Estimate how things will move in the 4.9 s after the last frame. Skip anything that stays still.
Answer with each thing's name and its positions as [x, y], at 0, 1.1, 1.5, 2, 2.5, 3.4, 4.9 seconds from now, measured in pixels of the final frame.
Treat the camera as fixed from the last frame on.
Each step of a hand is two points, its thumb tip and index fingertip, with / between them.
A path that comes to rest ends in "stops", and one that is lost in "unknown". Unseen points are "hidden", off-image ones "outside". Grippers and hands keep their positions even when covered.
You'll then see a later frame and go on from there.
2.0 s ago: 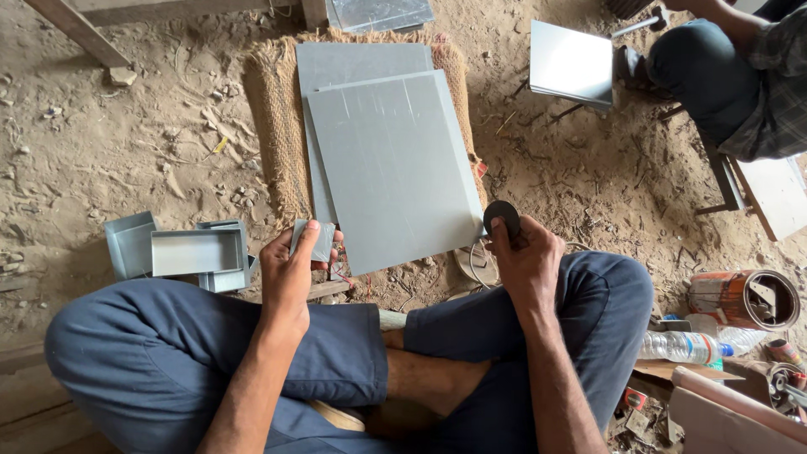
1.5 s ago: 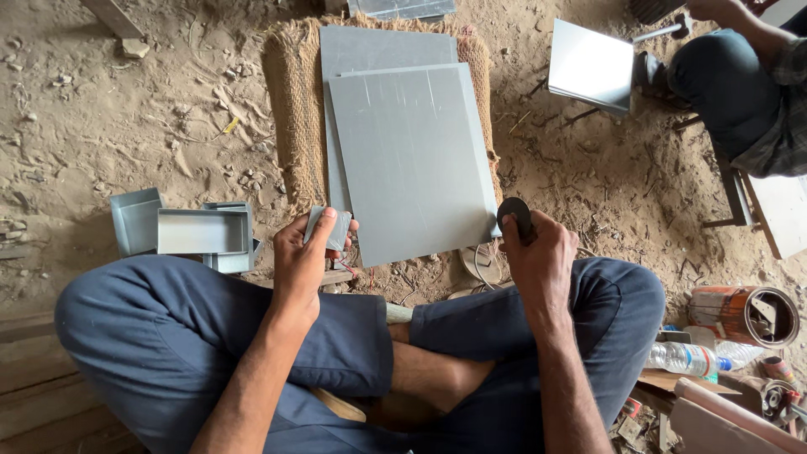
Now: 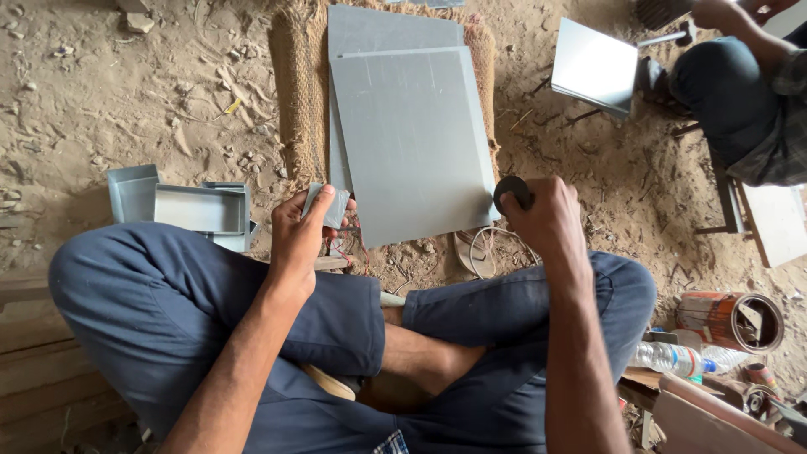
black abrasive disc with orange and blue label: [512, 195] [535, 142] [513, 207] [532, 171] [524, 179] [513, 158] [507, 167]
right hand: [505, 191]/[511, 195] [529, 133]/[531, 148] [508, 203]/[519, 220] [528, 166]/[531, 175] [517, 175]/[522, 193] [511, 152]/[515, 167] [498, 163]/[506, 161]

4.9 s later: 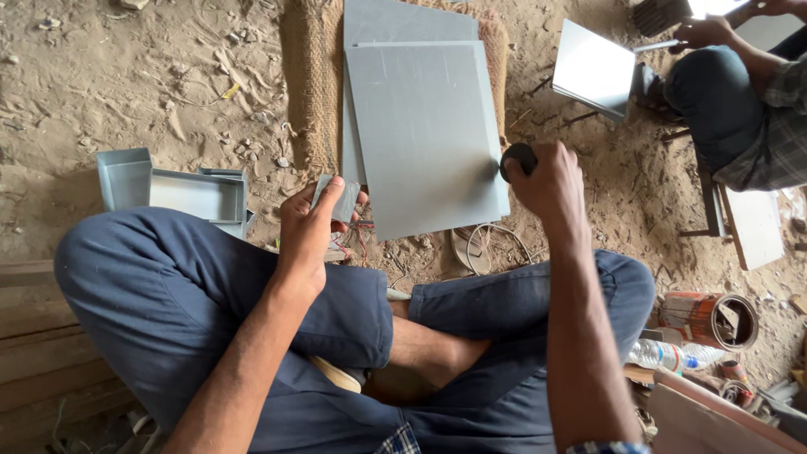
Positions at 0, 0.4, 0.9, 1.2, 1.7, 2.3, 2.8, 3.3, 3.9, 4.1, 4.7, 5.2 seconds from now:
black abrasive disc with orange and blue label: [518, 163] [535, 188] [521, 190] [528, 188] [503, 202] [503, 202] [507, 204] [499, 199] [521, 185] [515, 182] [461, 181] [461, 181]
small grey sheet-metal piece: [337, 198] [331, 202] [334, 197] [333, 197] [332, 199] [326, 198] [329, 200] [319, 202] [336, 196] [341, 197] [364, 210] [384, 214]
left hand: [337, 178]/[356, 189] [339, 182]/[355, 191] [336, 181]/[350, 188] [335, 182]/[349, 190] [332, 182]/[342, 188] [326, 185]/[337, 192] [327, 184]/[339, 191] [319, 186]/[326, 194] [333, 182]/[346, 190] [341, 183]/[352, 192] [365, 200]/[370, 200] [378, 221]/[380, 231]
right hand: [509, 158]/[517, 156] [538, 178]/[542, 196] [538, 184]/[538, 196] [551, 189]/[545, 190] [518, 203]/[517, 202] [520, 202]/[517, 207] [518, 204]/[516, 203] [517, 205]/[516, 206] [539, 196]/[537, 188] [532, 191]/[533, 174] [505, 218]/[513, 168] [485, 214]/[482, 176]

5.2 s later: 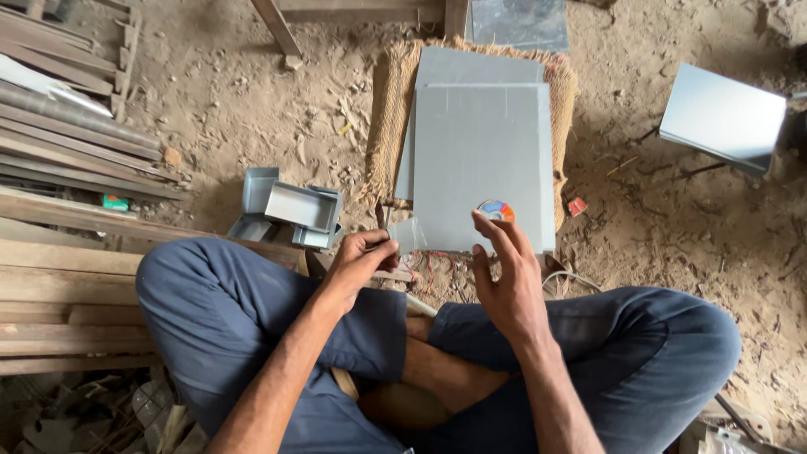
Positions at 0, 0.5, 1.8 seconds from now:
left hand: [399, 241]/[402, 251] [405, 230]/[405, 218] [386, 209]/[401, 217]
right hand: [477, 247]/[475, 209] [416, 255]/[424, 213] [412, 254]/[424, 216]

